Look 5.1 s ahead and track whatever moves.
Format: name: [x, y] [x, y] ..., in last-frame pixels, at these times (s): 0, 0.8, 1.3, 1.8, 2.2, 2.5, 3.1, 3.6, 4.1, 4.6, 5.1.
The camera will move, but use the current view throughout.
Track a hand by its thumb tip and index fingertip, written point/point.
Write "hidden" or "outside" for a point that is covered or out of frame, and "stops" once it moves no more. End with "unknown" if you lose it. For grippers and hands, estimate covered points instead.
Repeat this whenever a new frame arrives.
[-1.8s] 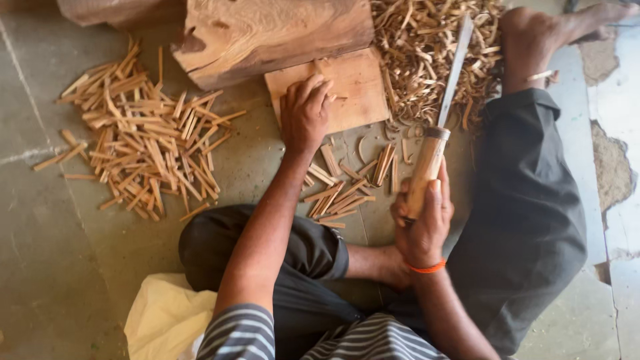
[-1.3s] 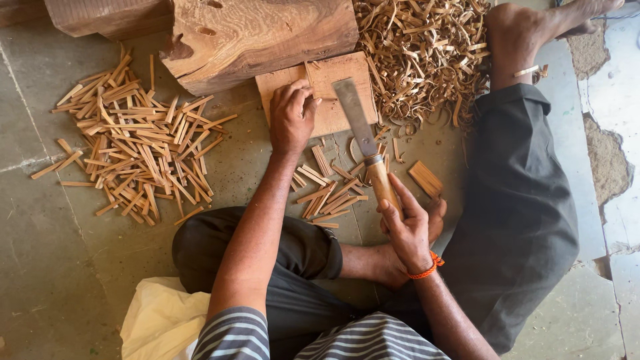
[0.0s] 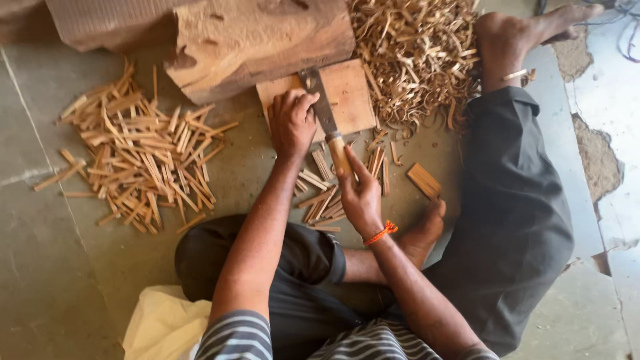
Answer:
wide chisel with wooden handle: [333, 136] [352, 133] [351, 162] [345, 129] [387, 157] [389, 155] [352, 165] [331, 136] [333, 139] [356, 160] [335, 144]
thin wooden stick: hidden hidden [305, 75] [304, 75] [313, 96] [311, 82] [304, 77] stops
left hand: [311, 102]/[315, 91] [311, 98]/[306, 81] [309, 100]/[308, 83] [311, 97]/[305, 85] [306, 76]/[301, 71] [316, 99]/[307, 89] [308, 104]/[311, 91] [309, 104]/[312, 93] [311, 105]/[312, 90] [317, 105]/[309, 95] [309, 106]/[311, 91]
right hand: [340, 169]/[350, 145] [359, 173]/[365, 150] [366, 205]/[370, 180] [356, 171]/[361, 148] [395, 198]/[400, 176] [397, 196]/[400, 174] [367, 208]/[370, 184] [341, 173]/[346, 150] [345, 176]/[349, 154] [368, 202]/[373, 178] [347, 183]/[355, 159]

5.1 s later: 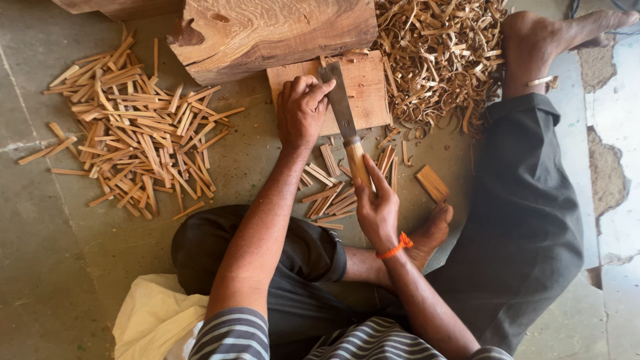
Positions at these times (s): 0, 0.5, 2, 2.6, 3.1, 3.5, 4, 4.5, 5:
wide chisel with wooden handle: [351, 140] [390, 163] [434, 168] [436, 174] [416, 160] [395, 151] stops
flat square wooden board: [329, 94] [329, 94] [297, 91] [325, 93] [322, 77] [320, 83] stops
thin wooden stick: [324, 67] [300, 73] hidden hidden hidden hidden hidden hidden hidden
thin wooden stick: hidden hidden hidden hidden hidden hidden [318, 153] [328, 153] [321, 74]
left hand: [326, 99]/[330, 83] [296, 79]/[293, 75] [355, 126]/[358, 107] [380, 94]/[364, 58] [324, 84]/[334, 76] [313, 147]/[314, 140] [310, 157]/[309, 143] [316, 157]/[313, 154] [317, 88]/[315, 78]
right hand: [359, 182]/[369, 157] [396, 207]/[402, 181] [428, 215]/[439, 191] [428, 220]/[441, 196] [414, 206]/[419, 180] [416, 187]/[411, 170] [406, 185]/[401, 167] stops

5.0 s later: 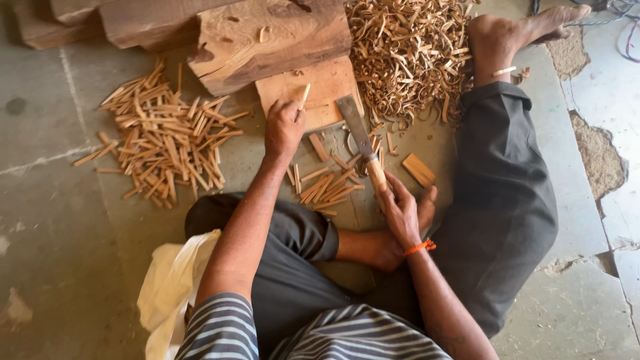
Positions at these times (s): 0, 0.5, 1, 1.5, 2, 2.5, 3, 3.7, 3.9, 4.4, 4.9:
wide chisel with wooden handle: [369, 156] [361, 157] [339, 153] [331, 141] [343, 129] [348, 155] [340, 157] [361, 145] [354, 154] [329, 128] [351, 148]
left hand: [302, 109]/[299, 101] [312, 106]/[303, 94] [310, 105]/[308, 101] [309, 109]/[311, 105] [311, 109]/[306, 95] [315, 110]/[309, 100] [310, 110]/[311, 100] [315, 111]/[311, 102] [313, 108]/[310, 93] [313, 106]/[314, 104] [316, 109]/[310, 99]
right hand: [383, 186]/[383, 173] [368, 196]/[376, 173] [350, 188]/[357, 169] [341, 174]/[347, 152] [348, 163]/[354, 145] [355, 196]/[365, 171] [350, 194]/[357, 172] [367, 182]/[377, 162] [361, 191]/[370, 171] [337, 162]/[344, 144] [357, 185]/[366, 165]

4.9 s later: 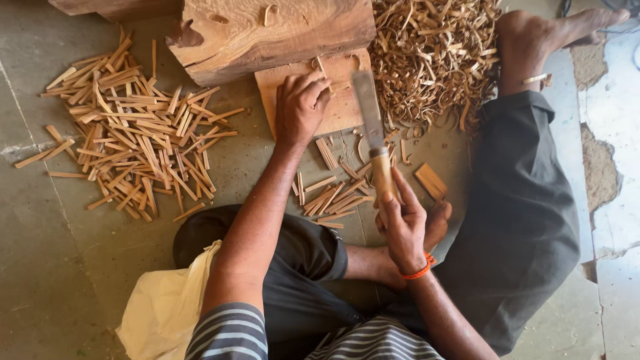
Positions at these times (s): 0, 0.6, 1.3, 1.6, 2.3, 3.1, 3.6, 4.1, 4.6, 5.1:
wide chisel with wooden handle: [378, 150] [352, 128] [349, 134] [384, 143] [374, 177] [382, 160] [380, 152] [365, 152] [372, 152] [372, 157]
thin wooden stick: [323, 71] hidden hidden [312, 70] [313, 77] [314, 84] hidden hidden hidden hidden
thin wooden stick: [320, 184] [320, 184] [320, 184] [320, 184] [320, 184] [320, 184] [320, 184] [305, 155] [318, 155] [351, 186]
left hand: [331, 94]/[326, 81] [327, 98]/[334, 84] [327, 93]/[331, 82] [312, 79]/[307, 73] [377, 84]/[372, 76] [314, 80]/[307, 63] [294, 150]/[295, 143] [297, 162]/[298, 157] [312, 163]/[297, 134] [339, 181]/[335, 166]
right hand: [386, 196]/[393, 170] [363, 174]/[370, 148] [358, 172]/[364, 148] [391, 189]/[396, 163] [379, 218]/[382, 191] [383, 201]/[388, 174] [392, 188]/[387, 168] [374, 187]/[375, 165] [377, 188]/[379, 165] [378, 194]/[381, 170]

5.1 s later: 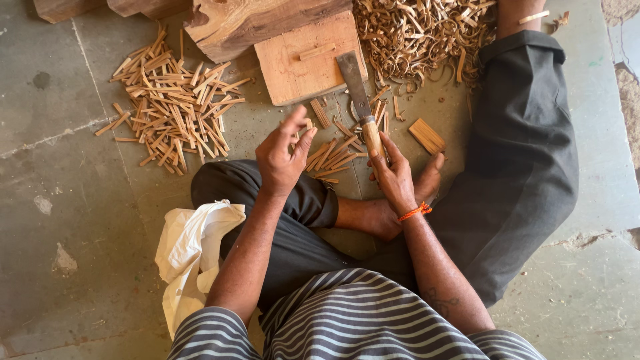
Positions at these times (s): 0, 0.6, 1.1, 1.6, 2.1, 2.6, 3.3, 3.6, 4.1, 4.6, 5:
wide chisel with wooden handle: [366, 119] [368, 119] [370, 121] [372, 126] [354, 116] [338, 100] [338, 88] [359, 99] [347, 114] [348, 89] [356, 112]
thin wooden stick: [307, 124] [296, 118] [302, 76] [312, 41] [312, 44] [310, 39] [311, 44] [312, 45] [309, 43] [303, 47] [315, 44]
left hand: [314, 130]/[302, 113] [290, 116]/[289, 103] [304, 76]/[291, 64] [321, 58]/[310, 43] [324, 68]/[317, 49] [322, 64]/[322, 59] [318, 63]/[316, 42] [329, 66]/[320, 55] [322, 62]/[322, 59] [323, 67]/[317, 47] [330, 65]/[323, 56]
right hand: [372, 152]/[380, 133] [374, 153]/[382, 133] [374, 156]/[384, 137] [375, 161]/[386, 141] [366, 152]/[373, 131] [349, 135]/[355, 110] [354, 117]/[359, 103] [365, 135]/[375, 114] [354, 147]/[365, 128] [353, 126]/[361, 105] [364, 147]/[374, 127]

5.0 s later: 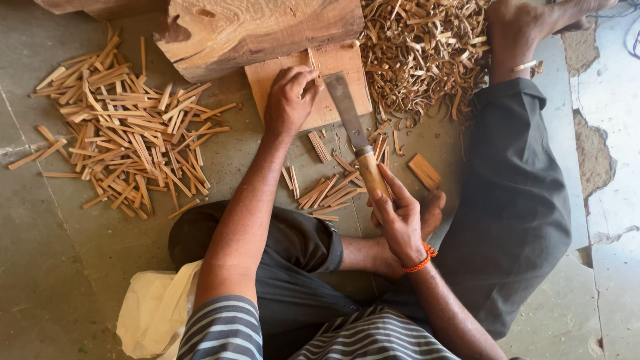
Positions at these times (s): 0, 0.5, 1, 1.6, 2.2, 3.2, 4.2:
wide chisel with wooden handle: [363, 150] [345, 137] [381, 131] [357, 150] [344, 118] [379, 153] [381, 146]
thin wooden stick: [311, 62] [311, 59] [315, 63] [319, 58] hidden [275, 55] hidden
left hand: [322, 85]/[315, 74] [318, 82]/[322, 77] [324, 82]/[317, 70] [321, 79]/[324, 77] [325, 81]/[325, 73] [257, 72]/[256, 65] [295, 155]/[285, 154]
right hand: [376, 193]/[380, 167] [355, 178]/[363, 150] [383, 178]/[395, 151] [365, 190]/[372, 165] [351, 154]/[358, 131] [388, 191]/[391, 167] [404, 178]/[396, 161]

